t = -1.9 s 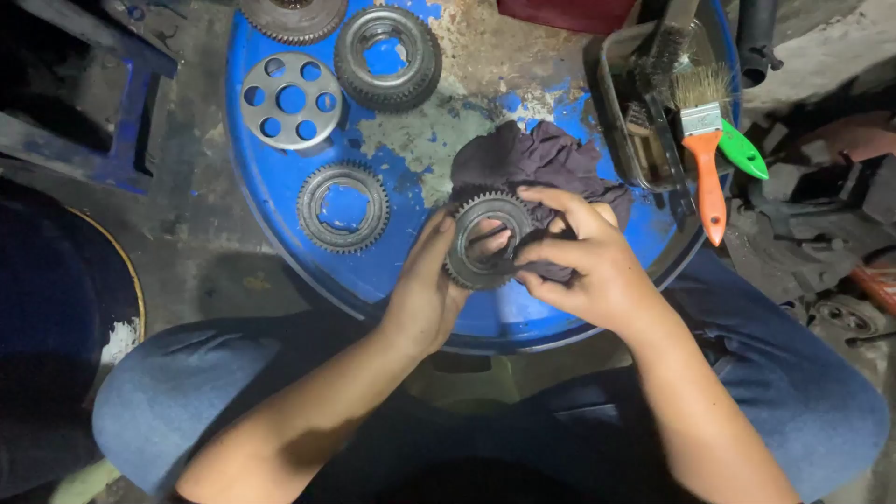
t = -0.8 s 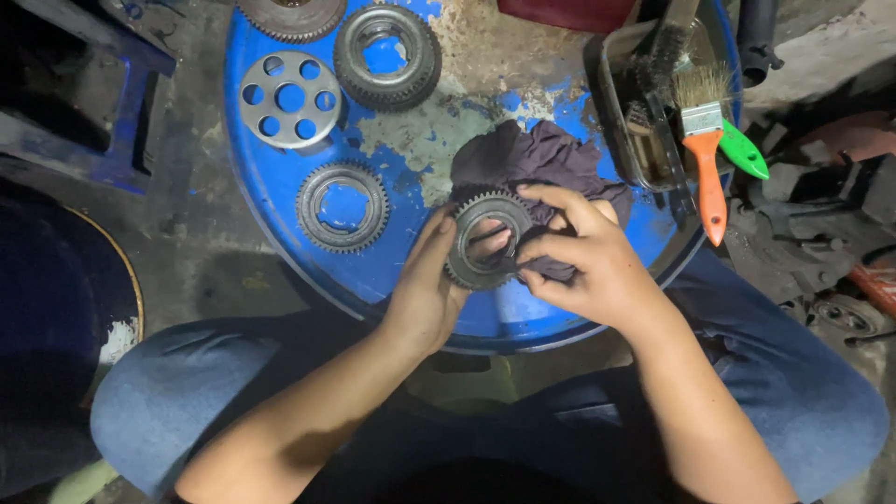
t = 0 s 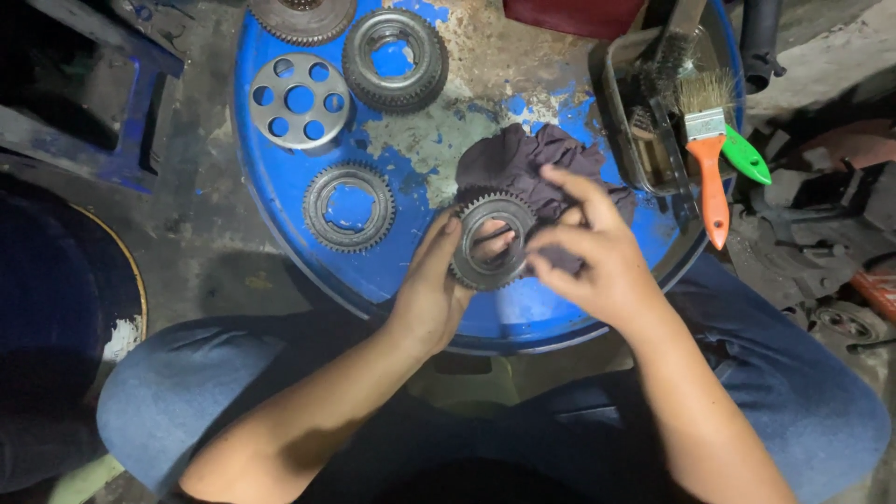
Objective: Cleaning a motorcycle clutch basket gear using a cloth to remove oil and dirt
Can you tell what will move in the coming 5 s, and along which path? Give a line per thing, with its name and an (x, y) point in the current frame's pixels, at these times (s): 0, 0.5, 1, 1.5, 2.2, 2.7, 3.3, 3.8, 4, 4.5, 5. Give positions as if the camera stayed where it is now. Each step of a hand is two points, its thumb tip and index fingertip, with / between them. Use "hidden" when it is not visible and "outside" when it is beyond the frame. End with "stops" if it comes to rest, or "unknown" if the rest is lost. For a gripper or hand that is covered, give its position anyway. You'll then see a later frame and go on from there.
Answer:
right hand: (535, 252)/(533, 246) (532, 251)/(530, 246) (526, 273)/(530, 270) (530, 257)/(530, 251) (532, 253)/(532, 249) (539, 241)/(531, 236) (535, 247)/(534, 242) (525, 264)/(529, 255) (534, 245)/(529, 242) (528, 258)/(531, 251) (526, 258)/(527, 252)

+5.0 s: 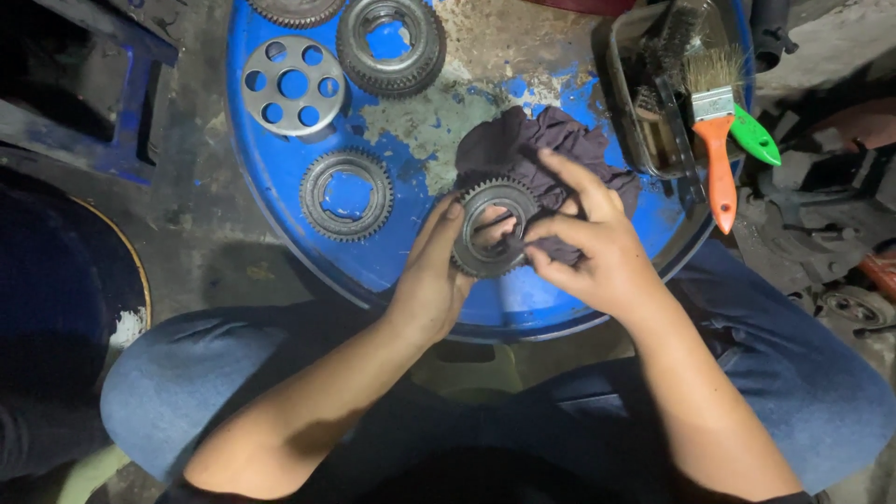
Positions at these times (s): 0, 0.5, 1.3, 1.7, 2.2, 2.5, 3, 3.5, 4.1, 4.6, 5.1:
small purple wiping cloth: (549, 248) (547, 242) (547, 247) (544, 255) (516, 249) (505, 243) (506, 248) (507, 252) hidden hidden (538, 221)
left hand: (460, 204)/(480, 186) (460, 206)/(479, 188) (461, 204)/(482, 187) (459, 204)/(480, 186) (447, 207)/(479, 193) (463, 206)/(494, 185) (462, 204)/(489, 182) (456, 203)/(482, 184) (463, 203)/(486, 181) (463, 206)/(490, 179) (466, 208)/(498, 184)
right hand: (527, 245)/(528, 240) (536, 231)/(530, 228) (531, 242)/(532, 238) (523, 252)/(524, 247) (498, 264)/(499, 259) (479, 262)/(481, 254) (478, 258)/(475, 248) (485, 274)/(493, 275) (475, 246)/(480, 243) (471, 244)/(470, 242) (516, 204)/(520, 203)

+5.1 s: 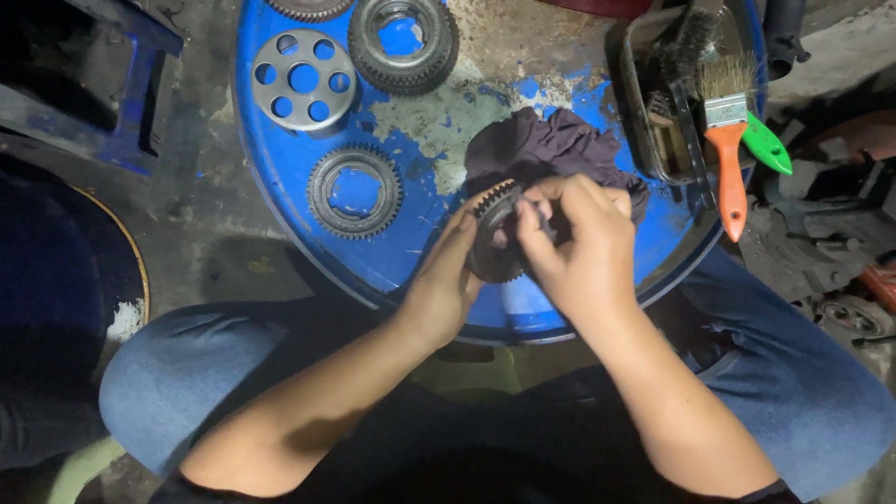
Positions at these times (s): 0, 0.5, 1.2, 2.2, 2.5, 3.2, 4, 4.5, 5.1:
small purple wiping cloth: (546, 224) (551, 248) (535, 249) (535, 256) (516, 252) hidden hidden (533, 240) (537, 258)
left hand: (474, 209)/(506, 186) (468, 205)/(500, 184) (463, 208)/(499, 187) (461, 207)/(495, 189) (465, 209)/(499, 182) (463, 210)/(489, 183) (460, 216)/(495, 187) (478, 224)/(519, 191) (488, 230)/(527, 193)
right hand: (524, 207)/(529, 205) (546, 247)/(550, 249) (540, 256)/(550, 251) (531, 266)/(539, 260) (496, 271)/(483, 267) (473, 258)/(484, 257) (482, 259)/(484, 254) (511, 223)/(518, 214) (504, 246)/(507, 243)

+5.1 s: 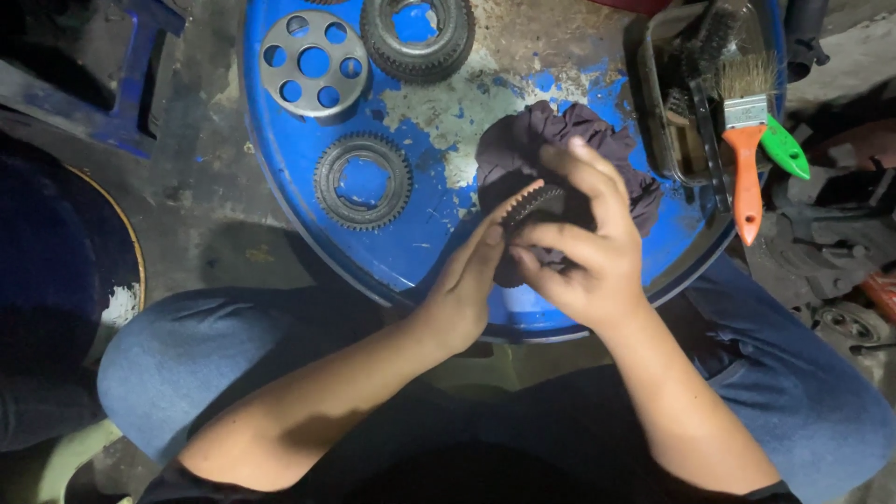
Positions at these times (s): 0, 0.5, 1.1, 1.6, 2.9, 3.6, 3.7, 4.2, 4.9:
small purple wiping cloth: (547, 255) (553, 231) (551, 251) (554, 242) (567, 220) (567, 225) (574, 211) (572, 211) (559, 230)
right hand: (515, 242)/(517, 239) (534, 214)/(535, 209) (520, 244)/(520, 234) (530, 224)/(529, 224) (551, 199)/(554, 200) (547, 204)/(550, 204) (568, 191)/(571, 198) (559, 193)/(565, 198) (563, 193)/(572, 195)

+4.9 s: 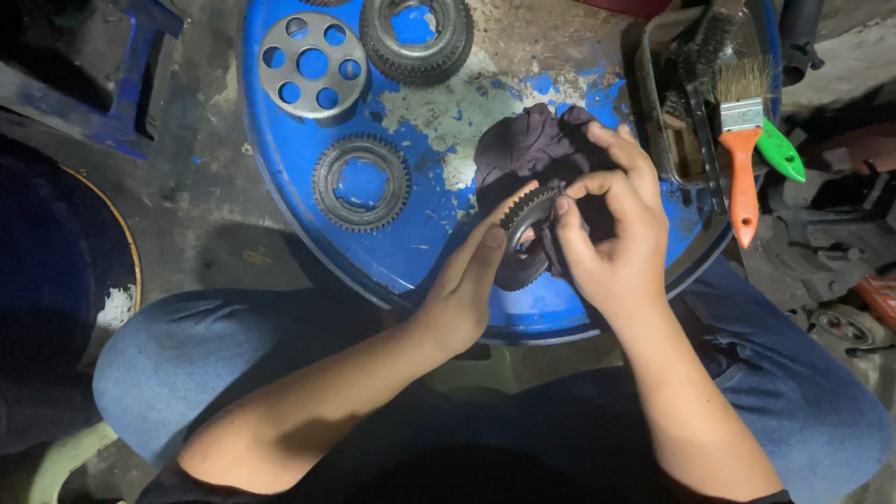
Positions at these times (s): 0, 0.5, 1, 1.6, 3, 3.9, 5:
small purple wiping cloth: (559, 232) (558, 231) (555, 233) (565, 218) (558, 240) (546, 264) hidden
left hand: (495, 230)/(536, 184) (495, 228)/(536, 184) (499, 227)/(540, 183) (494, 225)/(535, 181) (480, 211)/(511, 180) (473, 207)/(498, 188) (479, 213)/(514, 184)
right hand: (563, 195)/(572, 197) (548, 205)/(552, 204) (535, 214)/(542, 216) (550, 200)/(559, 199) (558, 213)/(562, 211) (534, 276)/(542, 269) (494, 249)/(499, 256)

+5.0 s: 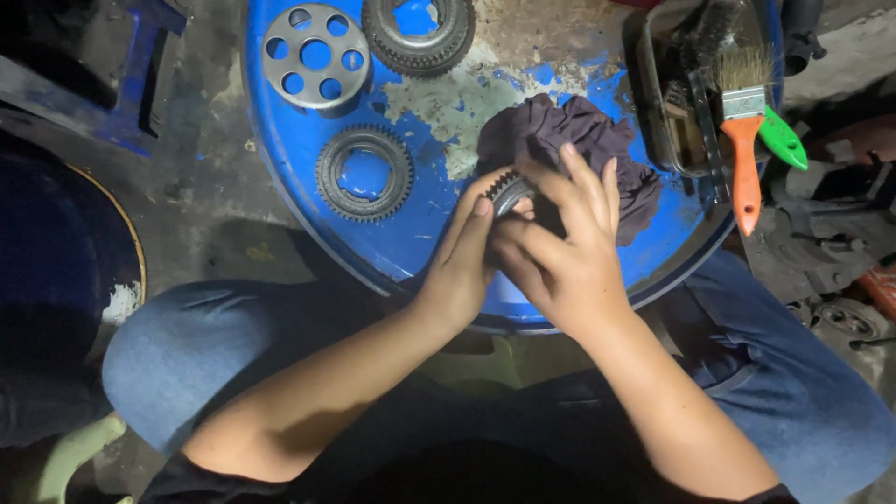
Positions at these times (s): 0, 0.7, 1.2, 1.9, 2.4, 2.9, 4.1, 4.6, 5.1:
small purple wiping cloth: hidden (559, 223) (561, 236) (546, 219) (535, 252) (557, 226) (556, 215) (553, 225) (535, 235)
right hand: (497, 238)/(502, 245) (561, 202)/(566, 199) (567, 198)/(572, 199) (526, 208)/(536, 200) (539, 264)/(542, 257) (558, 231)/(571, 225) (546, 203)/(559, 203) (555, 205)/(564, 206) (519, 208)/(525, 206)

